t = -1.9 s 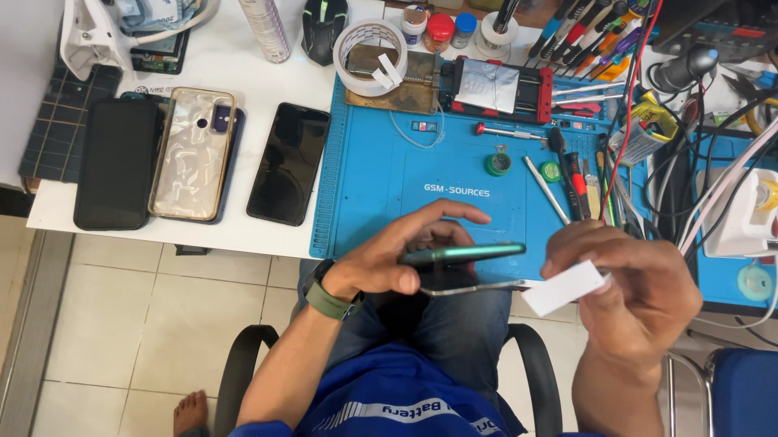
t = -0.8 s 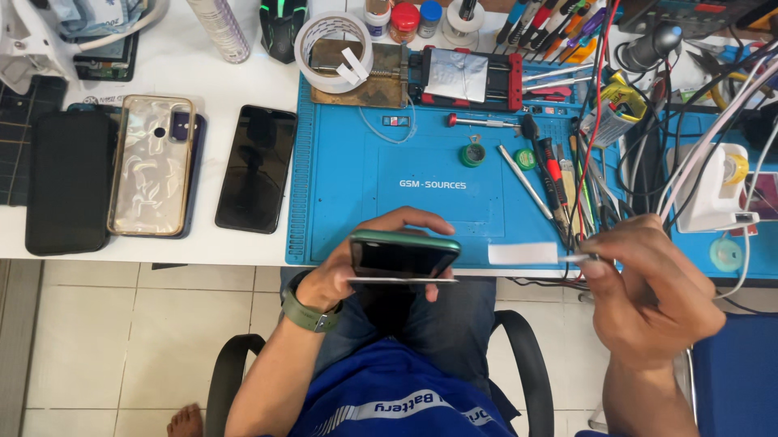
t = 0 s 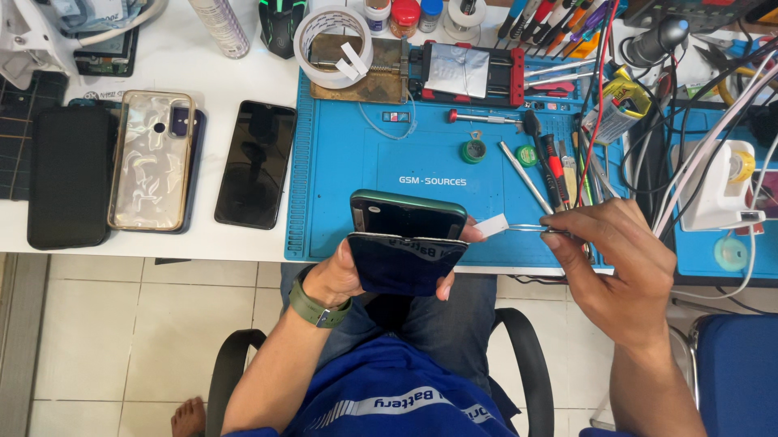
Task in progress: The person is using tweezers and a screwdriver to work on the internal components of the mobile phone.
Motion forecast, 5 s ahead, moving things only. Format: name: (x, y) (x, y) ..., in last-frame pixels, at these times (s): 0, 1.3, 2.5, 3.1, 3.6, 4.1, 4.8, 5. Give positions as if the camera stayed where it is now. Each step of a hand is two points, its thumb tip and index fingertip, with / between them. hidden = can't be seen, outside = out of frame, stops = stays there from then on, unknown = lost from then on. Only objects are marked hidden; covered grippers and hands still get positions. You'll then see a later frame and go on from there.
green smartphone with loose screen: (407, 233) (437, 273) (452, 321) (454, 334) stops
metal tweezers: (541, 228) (576, 226) (564, 347) hidden hidden hidden hidden hidden
white strip of tape: (491, 226) (486, 220) (518, 360) hidden hidden hidden hidden hidden
left hand: (345, 247)/(468, 219) (378, 304)/(474, 245) (405, 370)/(481, 265) (406, 394)/(481, 272) (406, 391)/(480, 273) (407, 391)/(481, 271) (407, 395)/(487, 278) (407, 393)/(485, 277)
right hand: (547, 233)/(550, 224) (566, 234)/(573, 217) (572, 328)/(562, 312) (517, 344)/(515, 313) (514, 337)/(505, 308) (512, 348)/(501, 309) (514, 342)/(513, 323) (506, 330)/(528, 327)

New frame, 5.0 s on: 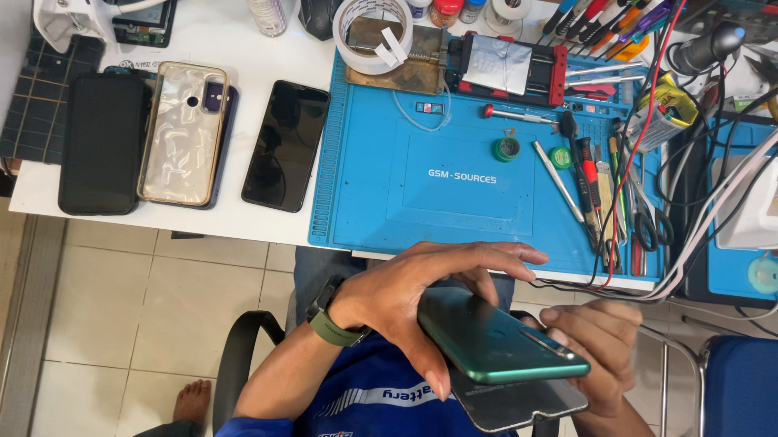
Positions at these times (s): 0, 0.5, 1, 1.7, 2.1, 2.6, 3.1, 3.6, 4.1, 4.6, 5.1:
left hand: (443, 388)/(528, 277) (443, 392)/(523, 288) (441, 392)/(518, 309) (447, 390)/(523, 304) stops
right hand: (533, 332)/(559, 331) (541, 347)/(527, 317) (534, 338)/(526, 312) (538, 322)/(520, 294) (544, 332)/(526, 305) (538, 334)/(519, 294) (539, 359)/(537, 334) (538, 352)/(529, 330) (540, 335)/(527, 304) (534, 325)/(526, 305) (548, 368)/(538, 334)

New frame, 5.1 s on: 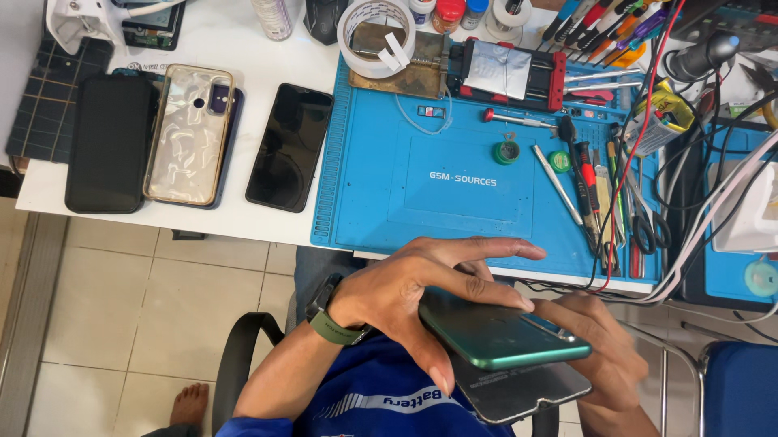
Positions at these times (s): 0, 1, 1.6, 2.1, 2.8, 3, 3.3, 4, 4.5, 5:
green smartphone with loose screen: (498, 330) (466, 315) (454, 289) (448, 279) (438, 268) (449, 269) (443, 265) (443, 267) (457, 322) (443, 293)
black cleaning brush: (577, 174) (578, 171) (603, 176) (566, 296) (535, 272) (521, 275) (527, 270) (524, 271) (526, 299) (514, 299)
left hand: (448, 382)/(523, 304) (413, 363)/(494, 286) (412, 325)/(475, 267) (417, 319)/(466, 266) (406, 309)/(456, 266) (413, 307)/(463, 266) (409, 304)/(458, 269) (403, 314)/(459, 272) (416, 378)/(477, 294) (399, 347)/(468, 281)
right hand: (546, 368)/(537, 335) (584, 196)/(599, 186) (621, 196)/(618, 179) (629, 302)/(614, 263) (578, 276)/(582, 252) (559, 275)/(568, 251) (563, 273)/(568, 248) (562, 278)/(562, 257) (540, 307)/(542, 283) (544, 300)/(555, 280)

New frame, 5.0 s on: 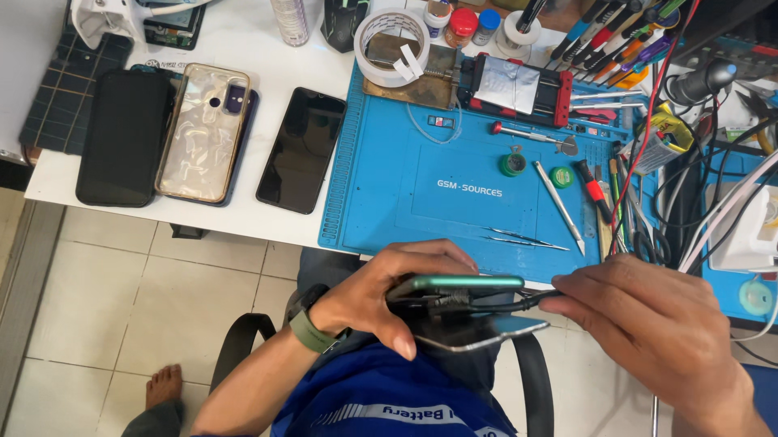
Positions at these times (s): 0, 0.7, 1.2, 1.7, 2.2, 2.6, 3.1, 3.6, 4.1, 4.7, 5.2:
green smartphone with loose screen: (455, 296) (463, 288) (462, 270) (465, 270) (461, 265) (447, 263) (445, 231) (442, 235) (419, 205) (437, 215) (428, 220)
black cleaning brush: (523, 305) (570, 302) (591, 253) (524, 238) (528, 207) (640, 114) (636, 173) (649, 194) (666, 220) stops
left hand: (412, 347)/(478, 286) (425, 335)/(484, 291) (435, 299)/(487, 275) (445, 292)/(488, 285) (433, 281)/(485, 281) (419, 273)/(479, 273) (452, 248)/(459, 259) (431, 238)/(477, 259) (422, 216)/(452, 206) (397, 192)/(402, 151) (386, 248)/(400, 181)
right hand: (551, 307)/(562, 289) (609, 303)/(618, 273) (642, 257)/(644, 237) (553, 232)/(571, 214) (550, 208)/(573, 198) (663, 150)/(660, 136) (646, 191)/(657, 178) (602, 224)/(659, 190) (424, 288)/(472, 199) (462, 270)/(466, 188) (464, 259)/(446, 196)

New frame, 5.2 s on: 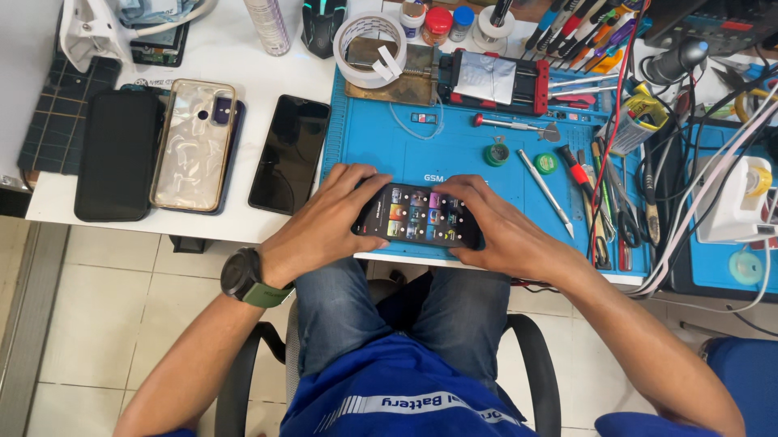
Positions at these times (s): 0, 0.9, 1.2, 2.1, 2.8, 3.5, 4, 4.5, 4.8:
metal tweezers: (506, 231) (502, 228) (548, 223) (584, 217) stops
right hand: (456, 251)/(433, 191) (501, 247)/(491, 215) (551, 239)/(536, 218) (475, 247)/(477, 226) (429, 253)/(419, 178) (425, 251)/(403, 179) (427, 257)/(421, 185) (458, 256)/(458, 191) (448, 250)/(429, 206)

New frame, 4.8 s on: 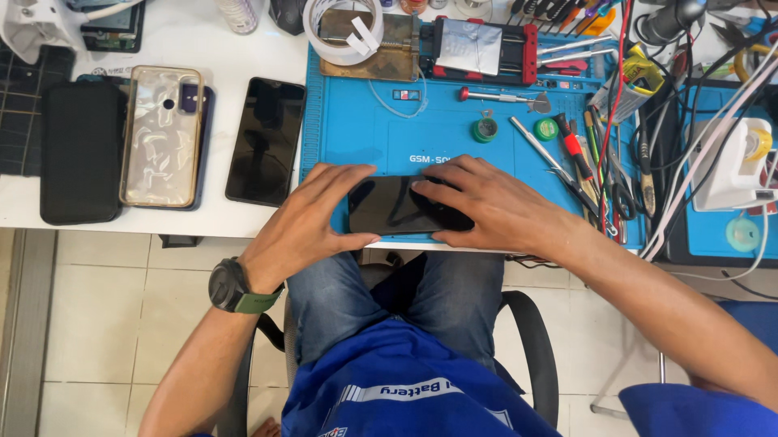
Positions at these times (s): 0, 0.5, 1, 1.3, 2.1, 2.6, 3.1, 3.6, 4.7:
green smartphone with loose screen: (411, 205) (399, 185) (384, 222) (386, 208) (382, 198) (379, 198) (376, 198) (374, 199) (382, 199)
left hand: (371, 238)/(375, 166) (439, 197)/(350, 82) (419, 216)/(362, 129) (421, 202)/(362, 116) (417, 191)/(356, 106) (413, 192)/(351, 106) (400, 173)/(352, 114) (403, 137)/(349, 119) (410, 136)/(382, 118)
right hand: (437, 234)/(415, 190) (439, 239)/(423, 201) (456, 188)/(438, 177) (433, 133)/(421, 135) (421, 138)/(414, 130) (415, 138)/(408, 126) (413, 131)/(406, 124) (405, 138)/(402, 125) (411, 162)/(407, 152)

